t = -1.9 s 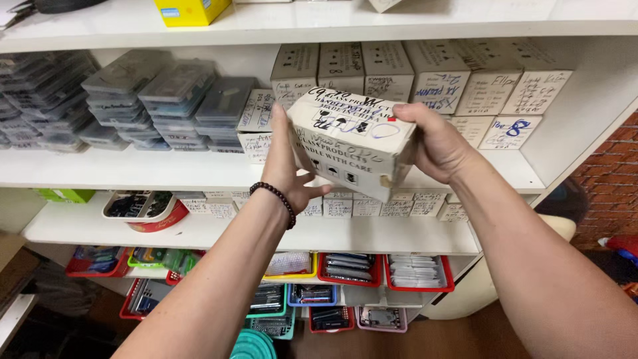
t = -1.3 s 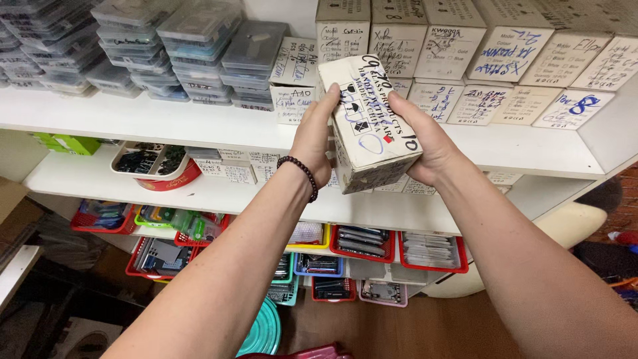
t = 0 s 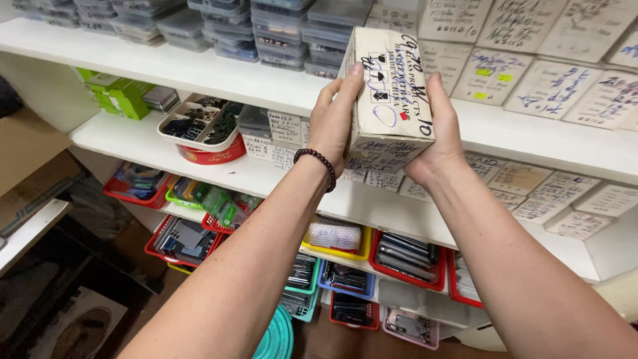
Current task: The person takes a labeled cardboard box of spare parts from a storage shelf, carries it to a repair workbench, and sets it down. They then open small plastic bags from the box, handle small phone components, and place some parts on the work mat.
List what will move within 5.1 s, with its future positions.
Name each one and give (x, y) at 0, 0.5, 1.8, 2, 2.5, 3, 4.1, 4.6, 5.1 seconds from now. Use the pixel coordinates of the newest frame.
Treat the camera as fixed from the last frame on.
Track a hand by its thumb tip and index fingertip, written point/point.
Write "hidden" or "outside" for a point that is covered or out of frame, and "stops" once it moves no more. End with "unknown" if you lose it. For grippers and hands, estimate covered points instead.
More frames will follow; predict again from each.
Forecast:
white labeled cardboard box: (387, 98) (342, 148) (413, 298) (406, 308) (388, 319) (504, 353) outside outside outside
left hand: (356, 68)/(359, 79) (300, 133)/(304, 113) (398, 292)/(387, 276) (392, 309)/(379, 286) (396, 330)/(352, 296) outside/(473, 316) outside outside outside
right hand: (436, 73)/(392, 71) (372, 121)/(334, 115) (440, 294)/(408, 286) (430, 302)/(401, 292) (406, 334)/(403, 284) outside/(529, 341) outside outside outside

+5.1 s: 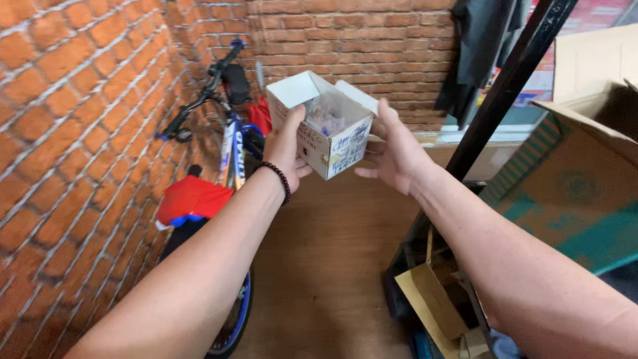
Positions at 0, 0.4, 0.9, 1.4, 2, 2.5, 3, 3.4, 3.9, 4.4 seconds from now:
white labeled cardboard box: (323, 125) (360, 75) (397, 45) (483, 65) (605, 83) outside outside outside outside outside
bunch of small clear parts bags: (325, 118) (366, 76) (402, 45) (485, 64) (605, 82) outside outside outside outside outside
left hand: (305, 96)/(311, 112) (352, 57)/(347, 70) (394, 28)/(375, 43) (475, 58)/(478, 41) (590, 64)/(606, 55) outside outside outside outside outside
right hand: (385, 101)/(356, 121) (390, 71)/(385, 77) (420, 42)/(414, 52) (503, 56)/(501, 64) (633, 78)/(633, 89) outside outside outside outside outside

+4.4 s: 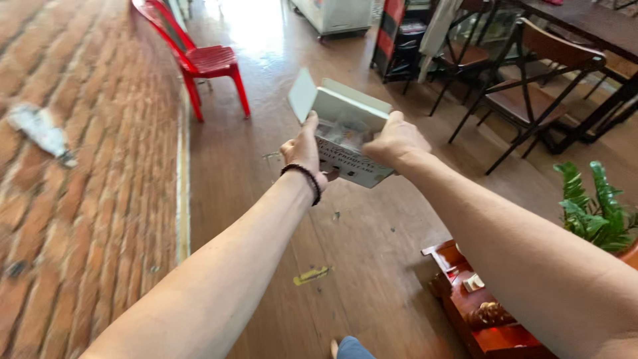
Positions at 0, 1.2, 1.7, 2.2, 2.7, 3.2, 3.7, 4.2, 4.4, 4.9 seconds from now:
white labeled cardboard box: (348, 138) outside outside outside outside outside outside outside outside outside
bunch of small clear parts bags: (345, 134) outside outside outside outside outside outside outside outside outside
left hand: (314, 111)/(304, 135) outside outside outside outside outside outside outside outside outside
right hand: (365, 148)/(395, 125) outside outside outside outside outside outside outside outside outside

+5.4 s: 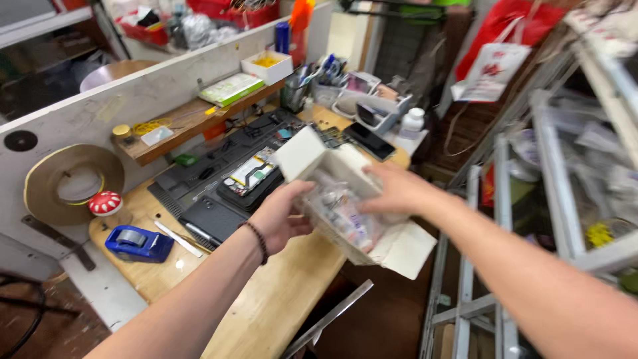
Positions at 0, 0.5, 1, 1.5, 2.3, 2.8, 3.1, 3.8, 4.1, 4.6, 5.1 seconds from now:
white labeled cardboard box: (346, 207) (353, 139) (339, 116) (349, 130) (318, 134) (269, 147) (206, 170) (127, 267) (230, 262) (256, 251) (256, 239)
blue tape dispenser: (139, 243) (139, 243) (139, 243) (139, 243) (160, 225) (169, 208) (170, 207) (174, 203) stops
bunch of small clear parts bags: (343, 211) (349, 141) (336, 118) (346, 132) (314, 134) (267, 150) (207, 175) (129, 271) (230, 263) (256, 254) (264, 244)
left hand: (307, 184)/(311, 189) (314, 113)/(314, 132) (235, 154)/(210, 148) (273, 199)/(245, 151) (157, 209)/(105, 215) (172, 196)/(135, 196) (105, 169)/(137, 175) (38, 273)/(66, 273) (171, 264)/(179, 269) (150, 238)/(118, 251) (251, 258)/(252, 255)
right hand: (358, 213)/(363, 165) (359, 129)/(336, 124) (344, 106)/(327, 106) (354, 118)/(344, 116) (322, 118)/(302, 118) (271, 132)/(251, 135) (205, 151)/(192, 156) (134, 248)/(113, 251) (230, 242)/(205, 240) (272, 221)/(263, 214) (263, 194)/(254, 191)

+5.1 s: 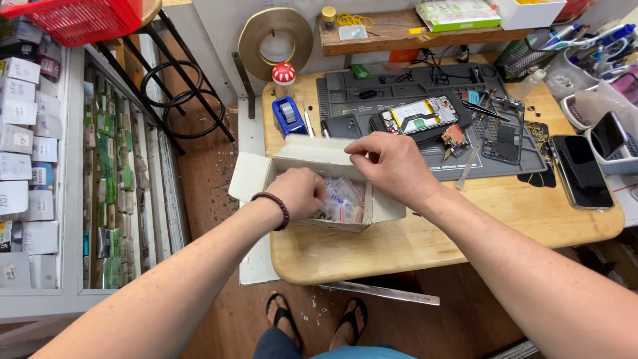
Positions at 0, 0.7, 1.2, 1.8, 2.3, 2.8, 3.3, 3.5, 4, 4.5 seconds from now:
bunch of small clear parts bags: (334, 199) (309, 183) (311, 162) (307, 172) (300, 155) (311, 163) (307, 170) (313, 170) (316, 171) (315, 180)
small zip bag with silver parts: hidden hidden (339, 193) (344, 203) (350, 194) (336, 188) (337, 187) (335, 189) (333, 166) (351, 181)
left hand: (316, 203)/(319, 201) (304, 173)/(305, 171) (298, 140)/(321, 144) (302, 147)/(322, 150) (309, 142)/(314, 146) (327, 154)/(336, 156) (314, 152)/(326, 155) (318, 155)/(328, 153) (324, 144)/(339, 148) (328, 158)/(341, 162)
right hand: (356, 159)/(352, 150) (321, 220)/(316, 213) (338, 176)/(341, 176) (346, 189)/(345, 188) (357, 183)/(358, 180) (350, 174)/(354, 177) (360, 172)/(360, 175) (347, 187)/(351, 181) (346, 156)/(345, 154) (339, 163)/(344, 155)

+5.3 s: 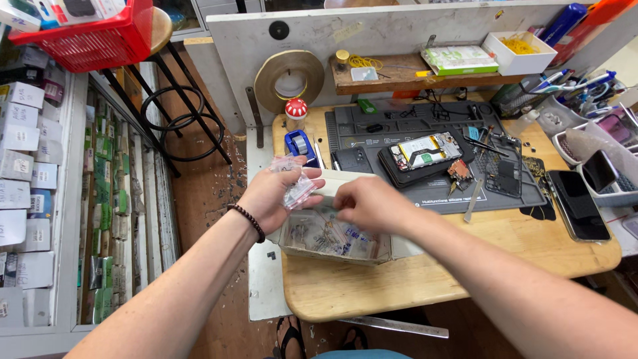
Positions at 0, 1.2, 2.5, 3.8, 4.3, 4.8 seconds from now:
bunch of small clear parts bags: (294, 182) (315, 186) (295, 194) (321, 188) (311, 182) (320, 194)
small zip bag with blue writing: hidden (354, 248) (354, 248) (354, 248) (349, 240) (359, 199)
left hand: (298, 170)/(304, 160) (339, 196)/(335, 193) (302, 171)/(313, 174) (333, 174)/(338, 175) (306, 170)/(320, 164) (322, 182)/(341, 171)
right hand: (338, 218)/(336, 209) (339, 176)/(341, 184) (364, 230)/(368, 216) (352, 194)/(353, 197) (357, 244)/(357, 240) (362, 189)/(363, 190)

